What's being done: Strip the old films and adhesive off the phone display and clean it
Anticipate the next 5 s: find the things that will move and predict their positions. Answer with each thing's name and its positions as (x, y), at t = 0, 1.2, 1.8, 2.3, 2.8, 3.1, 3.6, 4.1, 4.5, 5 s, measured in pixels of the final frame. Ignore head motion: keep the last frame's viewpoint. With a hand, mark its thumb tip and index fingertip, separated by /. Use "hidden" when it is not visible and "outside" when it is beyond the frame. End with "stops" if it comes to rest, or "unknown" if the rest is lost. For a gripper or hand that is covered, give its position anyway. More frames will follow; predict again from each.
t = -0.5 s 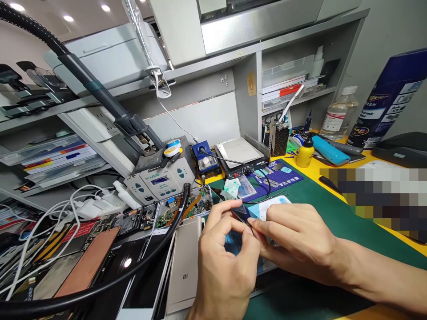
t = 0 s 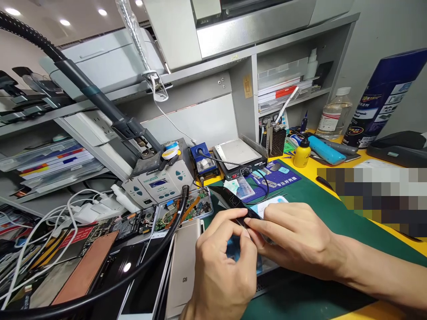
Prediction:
black phone display panel: (237, 208) (239, 210) (235, 214) (237, 218) (237, 218) (236, 218) (238, 214) (238, 210) (239, 197) (228, 203)
left hand: (244, 233)/(254, 243) (246, 228)/(252, 242) (245, 231)/(256, 242) (245, 232)/(255, 242) (245, 233)/(255, 246) (245, 232)/(255, 243) (245, 230)/(257, 238) (244, 230)/(255, 236) (225, 215)/(229, 222) (236, 231)/(249, 227)
right hand: (254, 229)/(251, 228) (256, 226)/(259, 239) (258, 224)/(256, 234) (259, 226)/(260, 235) (259, 226)/(259, 234) (258, 224)/(257, 232) (256, 221)/(248, 222) (259, 214)/(254, 215) (277, 214)/(262, 213) (238, 230)/(229, 206)

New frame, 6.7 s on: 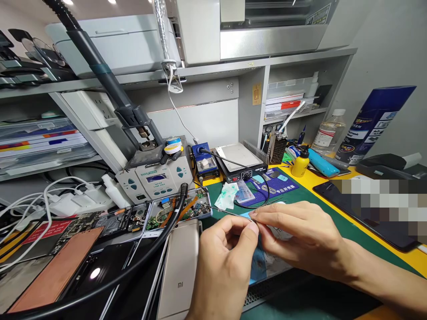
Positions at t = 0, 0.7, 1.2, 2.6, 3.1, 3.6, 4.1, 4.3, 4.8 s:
black phone display panel: (240, 217) (243, 224) (239, 223) (224, 208) (226, 206) (224, 207) stops
left hand: (258, 221)/(265, 229) (255, 228)/(255, 240) (258, 228)/(255, 244) (253, 225)/(252, 229) (265, 233)/(259, 232) (260, 222)/(247, 224) (262, 224)/(244, 226) (262, 225)/(243, 227) (257, 222)/(239, 229)
right hand: (260, 227)/(253, 227) (257, 229)/(248, 234) (257, 228)/(250, 231) (254, 232)/(244, 226) (257, 234)/(242, 227) (255, 224)/(249, 229) (256, 224)/(252, 231) (256, 223)/(253, 228) (253, 224)/(247, 228)

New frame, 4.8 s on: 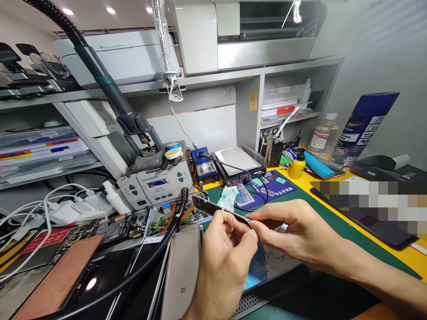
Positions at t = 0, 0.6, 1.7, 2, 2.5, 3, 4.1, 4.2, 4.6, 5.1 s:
black phone display panel: (225, 213) (231, 213) (232, 217) (248, 230) (250, 234) (256, 233) (256, 227) stops
left hand: (257, 224)/(240, 232) (259, 233)/(241, 230) (239, 222)/(244, 236) (232, 221)/(240, 214) (235, 226)/(246, 229) (237, 229)/(251, 228) (233, 233)/(250, 231) stops
right hand: (253, 227)/(247, 231) (256, 223)/(252, 233) (259, 220)/(250, 220) (260, 214)/(253, 223) (257, 219)/(254, 229) (259, 223)/(254, 234) (275, 229)/(269, 236) (275, 232)/(269, 236) (274, 233)/(270, 240) (272, 233)/(267, 242)

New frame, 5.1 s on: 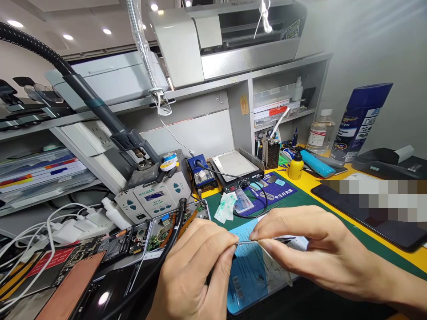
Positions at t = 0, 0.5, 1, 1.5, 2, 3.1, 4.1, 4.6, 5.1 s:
black phone display panel: (248, 242) (247, 243) (246, 244) (245, 245) (246, 247) (246, 245) (247, 248) (249, 236) (249, 230)
left hand: (226, 251)/(243, 249) (227, 250)/(243, 246) (228, 250)/(246, 248) (229, 251)/(247, 249) (228, 254)/(249, 252) (221, 235)/(217, 214) (222, 227)/(224, 230) (217, 223)/(207, 210) (257, 231)/(256, 250)
right hand: (264, 247)/(260, 256) (262, 246)/(255, 255) (260, 247)/(255, 257) (256, 248)/(254, 260) (254, 248)/(256, 261) (253, 231)/(257, 244) (252, 230)/(254, 236) (256, 228)/(245, 225) (261, 229)/(251, 230)

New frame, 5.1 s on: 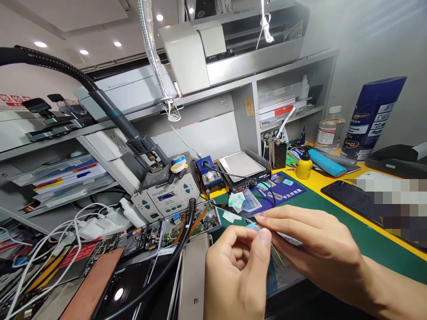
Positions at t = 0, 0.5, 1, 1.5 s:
left hand: (265, 228)/(264, 246) (261, 230)/(262, 253) (267, 235)/(264, 259) (268, 239)/(262, 263)

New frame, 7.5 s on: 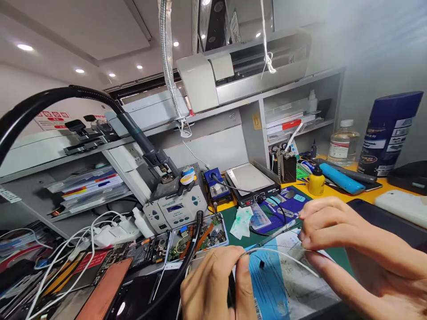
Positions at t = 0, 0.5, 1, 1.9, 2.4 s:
black phone display panel: (268, 241) (274, 239) (274, 241) (273, 243) (246, 250)
right hand: (305, 254)/(313, 256) (314, 264)/(313, 274) unknown

